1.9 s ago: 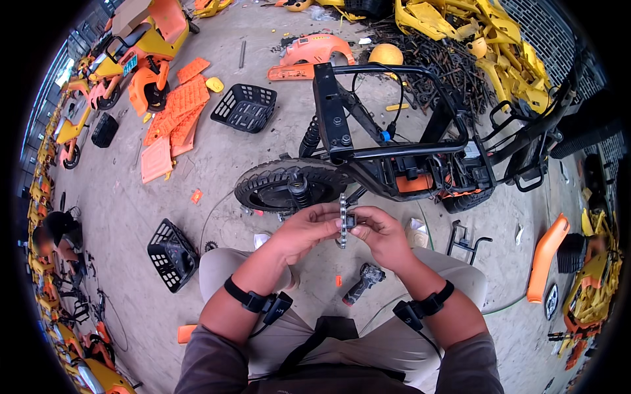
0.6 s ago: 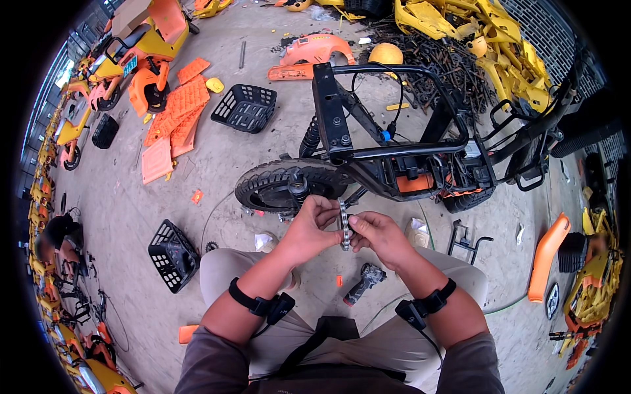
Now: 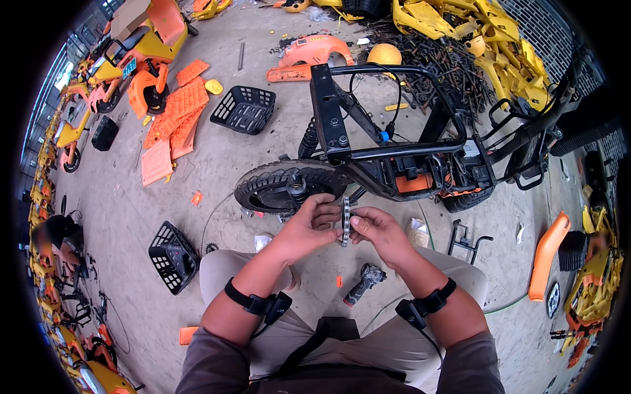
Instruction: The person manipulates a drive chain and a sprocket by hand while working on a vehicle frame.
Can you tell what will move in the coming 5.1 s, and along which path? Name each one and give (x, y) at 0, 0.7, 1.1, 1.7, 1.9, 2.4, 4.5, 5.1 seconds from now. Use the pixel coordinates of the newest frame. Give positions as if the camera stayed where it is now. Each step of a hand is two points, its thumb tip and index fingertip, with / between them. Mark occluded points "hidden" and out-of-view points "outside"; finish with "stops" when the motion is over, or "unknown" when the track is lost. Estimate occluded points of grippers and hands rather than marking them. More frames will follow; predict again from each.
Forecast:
metal sprocket: (346, 222) (347, 217) (350, 224) (354, 224) (359, 224) (356, 220) (326, 207) (333, 207)
metal drive chain: (346, 211) (348, 207) (350, 214) (362, 216) (371, 216) (371, 214) (305, 203) (310, 207)
left hand: (339, 234)/(332, 198) (350, 241)/(338, 185) (356, 265)/(346, 191) (358, 256)/(349, 193) (360, 252)/(349, 194) (357, 248)/(345, 193) (349, 243)/(337, 187) (307, 191)/(328, 186)
right hand: (354, 218)/(347, 217) (354, 221)/(349, 211) (357, 223)/(352, 217) (368, 218)/(356, 217) (374, 214)/(360, 213) (373, 209)/(360, 209) (346, 240)/(351, 231) (354, 234)/(364, 225)

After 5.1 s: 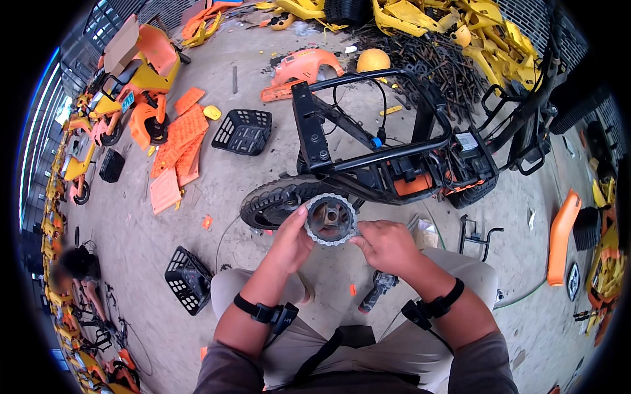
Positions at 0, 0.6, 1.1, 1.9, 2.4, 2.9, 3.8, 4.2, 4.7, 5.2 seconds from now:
metal sprocket: (330, 219) (328, 218) (291, 198) (321, 221) (331, 228) (327, 224) (314, 217) (334, 193) (317, 204) (316, 223)
metal drive chain: (309, 221) (305, 222) (269, 202) (334, 208) (347, 237) (344, 237) (292, 224) (308, 199) (292, 201) (295, 219)
left hand: (303, 206)/(324, 199) (288, 198)/(321, 205) (247, 206)/(266, 210) (298, 201)/(287, 189) (323, 207)/(328, 190) (312, 194)/(323, 185) (270, 199)/(276, 196) (305, 211)/(316, 207) (319, 221)/(312, 199) (321, 241)/(309, 222)
right hand: (353, 242)/(363, 233) (351, 242)/(361, 235) (312, 224)/(325, 223) (350, 239)/(353, 230) (357, 239)/(359, 230) (356, 242)/(361, 234) (334, 245)/(338, 236) (361, 216)/(367, 205) (344, 226)/(352, 220) (332, 245)/(340, 230)

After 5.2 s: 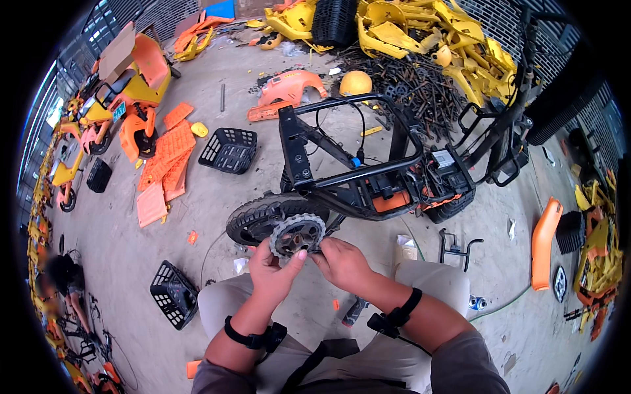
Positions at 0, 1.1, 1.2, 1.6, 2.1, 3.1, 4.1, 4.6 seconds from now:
metal sprocket: (298, 236) (313, 241) (308, 240) (305, 241) (309, 235) (310, 236) (310, 234) (303, 233)
metal drive chain: (278, 232) (305, 233) (300, 232) (298, 235) (302, 224) (306, 226) (304, 224) (299, 225)
left hand: (302, 252)/(291, 235) (320, 254)/(312, 243) (316, 251)/(309, 240) (311, 251)/(299, 233) (312, 244)/(294, 223) (313, 247)/(303, 224) (314, 246)/(302, 224) (308, 243)/(296, 225)
right hand: (313, 257)/(320, 243) (328, 253)/(317, 215) (321, 252)/(313, 214) (317, 252)/(313, 215) (318, 247)/(318, 212) (324, 245)/(322, 217) (323, 246)/(324, 213) (319, 251)/(327, 236)

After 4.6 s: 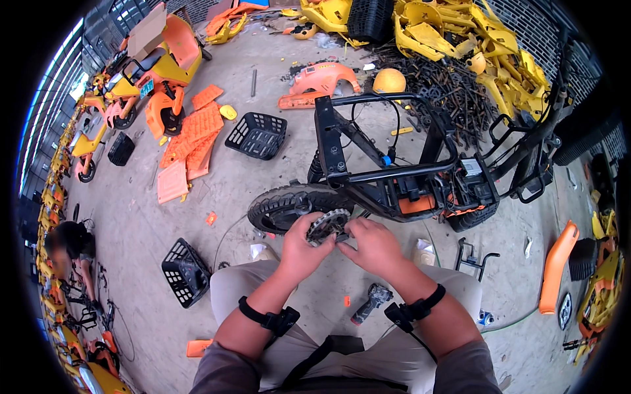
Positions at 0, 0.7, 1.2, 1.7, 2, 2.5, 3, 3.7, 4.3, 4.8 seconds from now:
metal sprocket: (328, 227) (336, 229) (337, 229) (345, 221) (349, 219) (351, 217) (349, 218) (352, 204) (408, 173) (409, 156)
metal drive chain: (324, 218) (333, 226) (333, 227) (335, 221) (339, 218) (341, 216) (336, 216) (331, 210) (380, 185) (382, 178)
left hand: (332, 237)/(322, 217) (338, 243)/(337, 224) (335, 238)/(336, 219) (332, 235)/(331, 219) (335, 234)/(330, 225) (337, 234)/(330, 224) (334, 233)/(328, 223) (301, 212)/(305, 205) (308, 212)/(310, 207) (314, 214)/(316, 208)
right hand: (342, 246)/(352, 232) (344, 244)/(353, 237) (348, 239)/(359, 235) (349, 234)/(364, 229) (350, 232)/(368, 229) (349, 231)/(368, 231) (343, 232)/(364, 234) (344, 216)/(365, 217) (398, 179)/(417, 191) (401, 168)/(420, 173)

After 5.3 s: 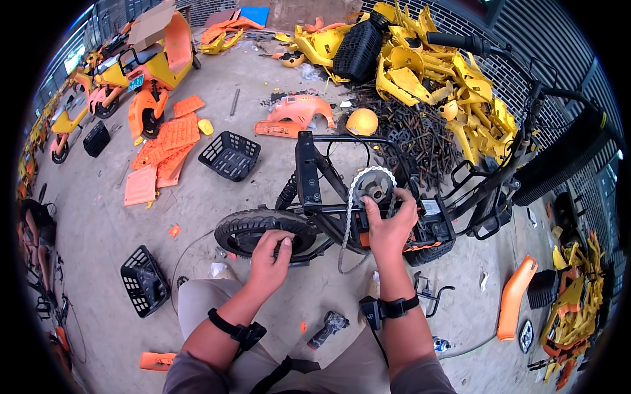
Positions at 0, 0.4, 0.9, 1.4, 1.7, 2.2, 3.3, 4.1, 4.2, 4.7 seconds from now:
metal sprocket: (374, 188) (369, 188) (366, 190) (365, 189) (365, 190) (370, 190) (317, 267) (336, 264) (333, 263) (318, 269)
metal drive chain: (349, 212) (348, 216) (347, 224) (348, 237) (346, 236) (343, 211) (313, 258) (339, 261) (336, 258) (319, 263)
left hand: (287, 241)/(289, 237) (291, 244)/(293, 241) (296, 248)/(298, 244) (297, 249)/(299, 245) (302, 252)/(304, 247) (299, 250)/(302, 247) (321, 282)/(314, 254) (323, 281)/(326, 261) (320, 280)/(323, 260) (310, 280)/(310, 260)
right hand: (368, 200)/(393, 192) (363, 201)/(386, 184) (362, 203)/(382, 184) (363, 202)/(382, 185) (366, 203)/(381, 186) (364, 204)/(382, 184) (326, 277)/(324, 265) (331, 276)/(328, 261) (333, 271)/(332, 263) (325, 274)/(324, 269)

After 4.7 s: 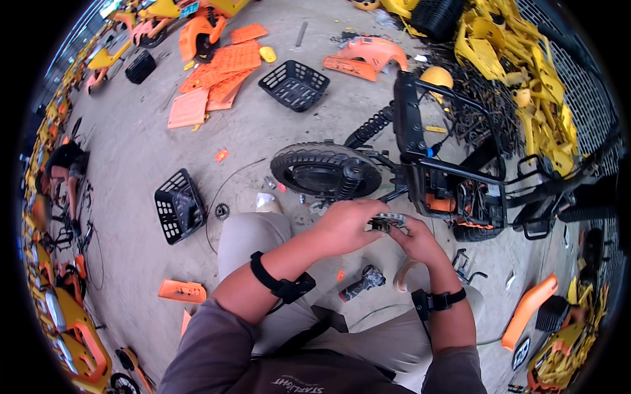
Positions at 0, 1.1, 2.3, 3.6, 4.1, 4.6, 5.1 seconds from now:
metal sprocket: (386, 223) (355, 212) (173, 174) (189, 198) (219, 177) (238, 156) (193, 162)
metal drive chain: (389, 217) (371, 210) (202, 185) (206, 203) (233, 188) (256, 177) (225, 178)
left hand: (380, 235)/(385, 213) (350, 226)/(348, 201) (180, 180)/(166, 175) (195, 204)/(181, 198) (225, 185)/(210, 180) (243, 165)/(229, 155) (200, 169)/(185, 164)

